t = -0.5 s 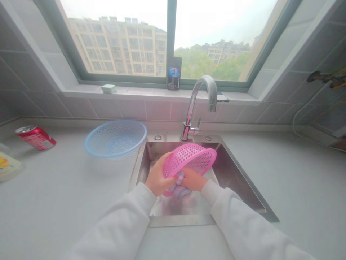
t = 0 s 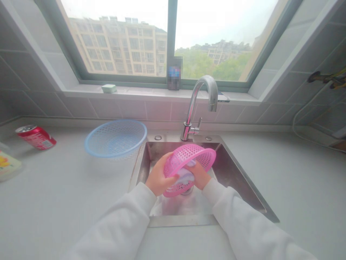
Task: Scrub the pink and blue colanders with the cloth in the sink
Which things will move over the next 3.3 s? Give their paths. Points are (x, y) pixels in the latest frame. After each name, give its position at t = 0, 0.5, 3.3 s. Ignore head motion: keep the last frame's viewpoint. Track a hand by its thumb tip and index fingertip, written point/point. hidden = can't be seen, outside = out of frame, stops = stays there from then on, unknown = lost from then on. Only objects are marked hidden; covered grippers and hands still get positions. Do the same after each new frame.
right hand: (179, 164)/(174, 160) (174, 170)/(172, 163) (178, 168)/(175, 163)

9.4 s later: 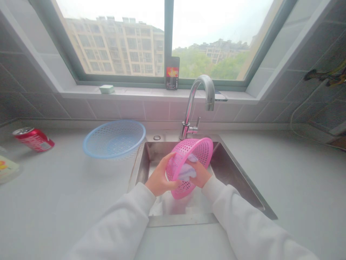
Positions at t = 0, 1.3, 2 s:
right hand: (179, 162)/(176, 162) (176, 179)/(169, 172) (176, 180)/(169, 174)

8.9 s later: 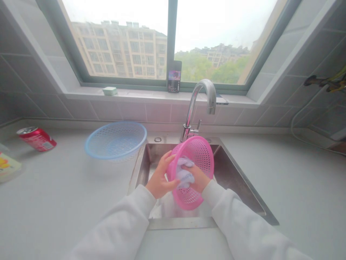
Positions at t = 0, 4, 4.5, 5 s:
left hand: (179, 179)/(175, 156) (182, 184)/(173, 151) (180, 182)/(170, 150) (181, 186)/(180, 157)
right hand: (179, 163)/(176, 163) (185, 160)/(183, 159) (180, 164)/(180, 161) (181, 178)/(179, 169)

